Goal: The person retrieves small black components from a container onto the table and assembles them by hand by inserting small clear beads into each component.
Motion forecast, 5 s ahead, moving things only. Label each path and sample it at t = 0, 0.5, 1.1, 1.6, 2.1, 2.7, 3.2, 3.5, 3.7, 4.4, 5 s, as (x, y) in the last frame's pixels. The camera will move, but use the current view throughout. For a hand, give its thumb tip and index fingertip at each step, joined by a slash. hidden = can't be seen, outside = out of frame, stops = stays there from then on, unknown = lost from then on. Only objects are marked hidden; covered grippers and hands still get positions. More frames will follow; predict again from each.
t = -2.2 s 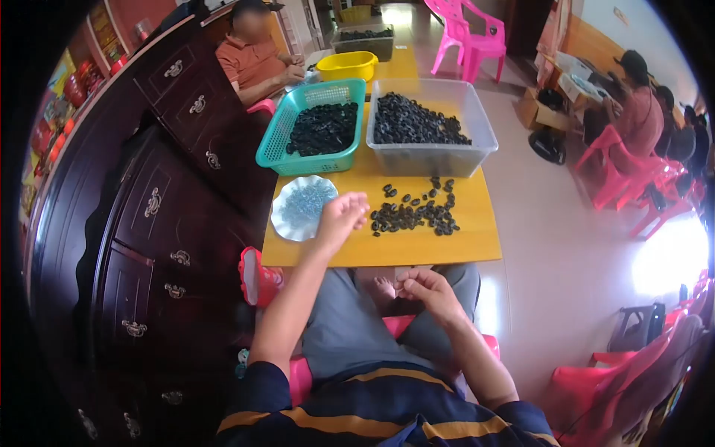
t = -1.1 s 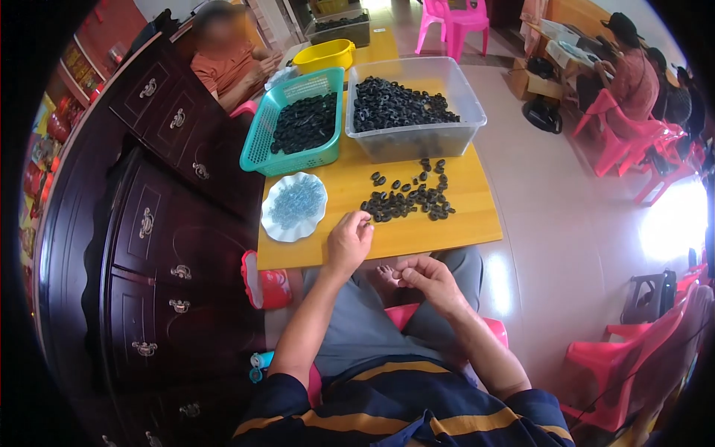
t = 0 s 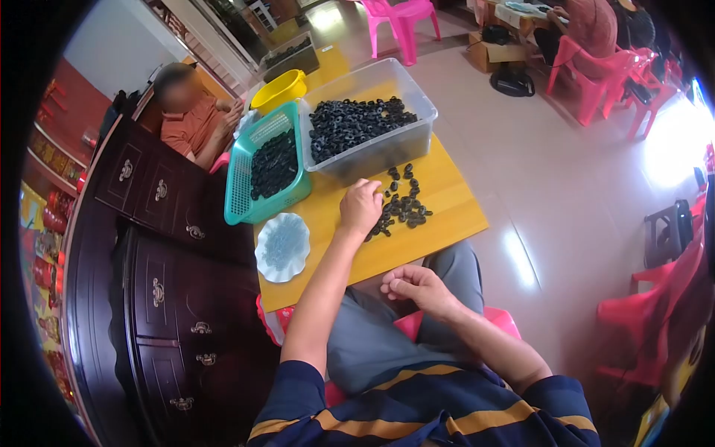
small black oval component: hidden hidden hidden hidden hidden hidden hidden hidden hidden (388, 245) (390, 261)
left hand: (378, 193)/(379, 185) (384, 189)/(384, 190) (386, 276)/(385, 273) (373, 289)/(371, 289) (357, 279)/(357, 284) (347, 276)/(345, 275) (346, 276)/(344, 276) (346, 275)/(344, 276) (346, 275)/(344, 277) (348, 272)/(349, 272) (371, 264)/(372, 262)
right hand: (392, 281)/(386, 281) (393, 279)/(387, 279) (400, 267)/(395, 272) (387, 282)/(386, 288) (383, 256)/(387, 260) (392, 220)/(394, 216) (386, 182)/(394, 177) (387, 187)/(393, 181) (386, 187)/(392, 181) (391, 239)/(388, 239) (395, 258)/(388, 254)

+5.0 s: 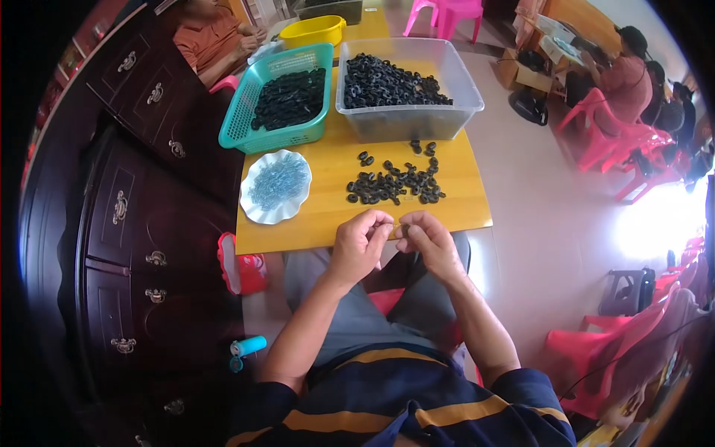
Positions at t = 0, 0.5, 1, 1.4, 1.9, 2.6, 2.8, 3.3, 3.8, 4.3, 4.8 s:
small black oval component: (404, 230) (402, 233) (421, 215) (429, 209) (419, 216) (400, 229) (400, 231) (395, 242) (408, 223) (408, 227) (407, 229)
left hand: (389, 227)/(390, 225) (396, 229)/(398, 225) (400, 216)/(405, 196) (402, 209)/(404, 199) (397, 218)/(394, 216) (393, 233)/(394, 226) (393, 232)/(394, 227) (392, 239)/(394, 235) (407, 237)/(410, 208) (404, 232)/(410, 214) (407, 234)/(410, 217)
right hand: (411, 228)/(403, 222) (407, 236)/(404, 226) (427, 215)/(423, 210) (434, 211)/(430, 205) (424, 217)/(420, 211) (406, 231)/(402, 227) (405, 233)/(403, 229) (400, 242)/(400, 241) (414, 227)/(408, 224) stops

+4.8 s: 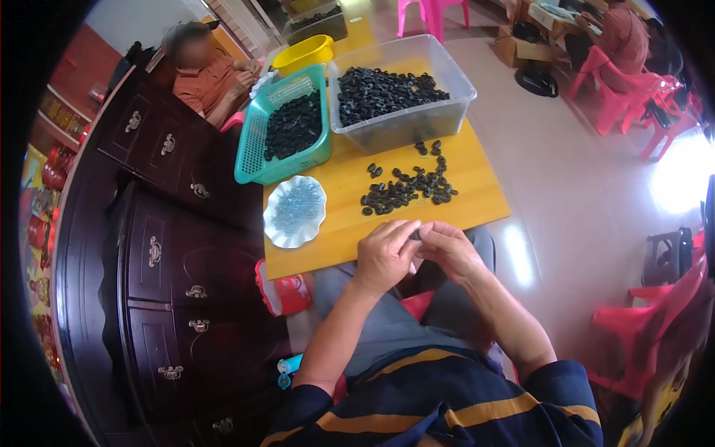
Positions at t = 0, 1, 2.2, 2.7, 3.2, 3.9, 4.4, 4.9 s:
left hand: (416, 240)/(416, 222) (283, 160)/(275, 143) (181, 402)/(151, 386) (119, 385)/(91, 359) (129, 389)/(105, 364) (136, 393)/(110, 366) (141, 388)/(118, 360) (152, 386)/(130, 358)
right hand: (424, 229)/(418, 234) (406, 257)/(403, 258) (394, 272)/(389, 269) unknown

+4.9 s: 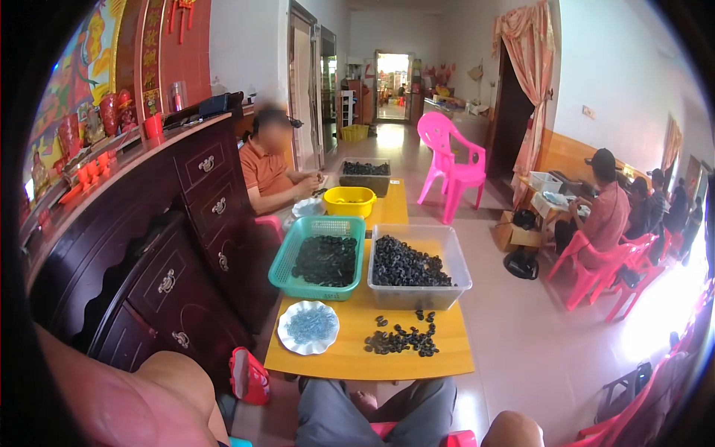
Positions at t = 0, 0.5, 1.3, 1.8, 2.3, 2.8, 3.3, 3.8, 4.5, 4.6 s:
small black oval component: hidden hidden hidden hidden (431, 356) (441, 361) (444, 366) (441, 365) (440, 371) (440, 372)
left hand: (255, 401)/(254, 376) (258, 403)/(258, 378) (251, 399)/(256, 374) (272, 425)/(285, 402) (384, 366)/(387, 357) (414, 353)/(414, 350) (411, 352)/(410, 352) (431, 367)/(432, 362) (437, 372)/(439, 362) (437, 373)/(441, 363)

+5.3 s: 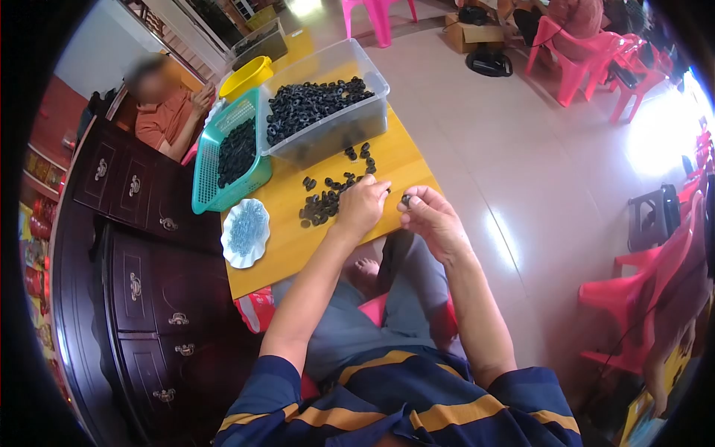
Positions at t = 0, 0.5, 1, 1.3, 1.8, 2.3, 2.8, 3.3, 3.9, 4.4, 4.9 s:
small black oval component: (406, 200) (394, 206) (373, 222) (373, 225) (369, 226) (371, 224) (372, 223) (370, 228) (362, 246) (368, 233) (364, 246)
left hand: (386, 194)/(387, 184) (374, 214)/(371, 210) (368, 226)/(363, 224) (365, 229)/(364, 227) (362, 232)/(362, 230) (359, 228)/(364, 225) (361, 226)/(365, 222) (359, 228)/(361, 226) (356, 244)/(359, 234) (366, 247)/(367, 221) (370, 259)/(371, 236)
right hand: (414, 196)/(409, 194) (400, 206)/(396, 201) (379, 222)/(376, 214) (378, 225)/(377, 220) (374, 228)/(373, 222) (378, 222)/(376, 217) (378, 222)/(377, 218) (373, 228)/(374, 223) (366, 241)/(366, 239) (375, 224)/(366, 222) (370, 237)/(365, 220)

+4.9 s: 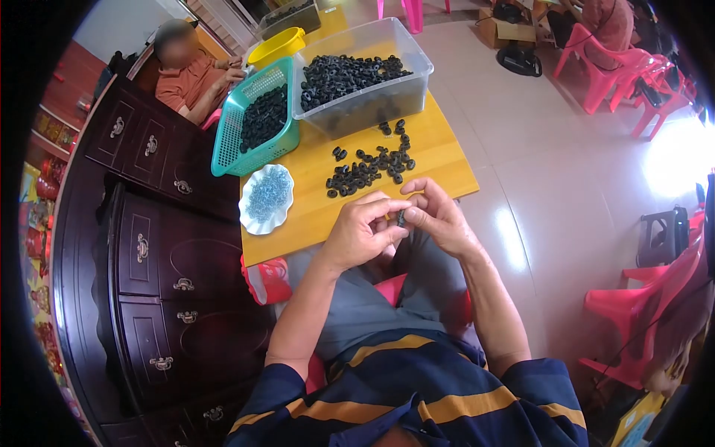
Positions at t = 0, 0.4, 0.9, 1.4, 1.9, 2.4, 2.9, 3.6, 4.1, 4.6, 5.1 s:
small black oval component: (398, 179) (398, 179) (398, 179) (398, 179) (398, 179) (396, 187) (395, 195) (423, 189) (427, 189) (426, 191) (413, 200)
left hand: (406, 232)/(410, 208) (404, 227)/(409, 208) (400, 233)/(401, 219) (360, 248)/(371, 237) (348, 190)/(350, 178) (398, 192)/(395, 180) (391, 193)/(394, 192) (386, 153)/(384, 148) (389, 134)/(387, 135) (385, 146)/(384, 148) (402, 197)/(402, 194)
right hand: (408, 209)/(403, 192) (412, 204)/(403, 194) (414, 198)/(406, 197) (414, 201)/(409, 197) (411, 207)/(410, 202) (422, 202)/(422, 197) (417, 205)/(418, 197) (427, 188)/(421, 184) (432, 186)/(426, 187) (429, 188)/(423, 190) (414, 198)/(408, 200)

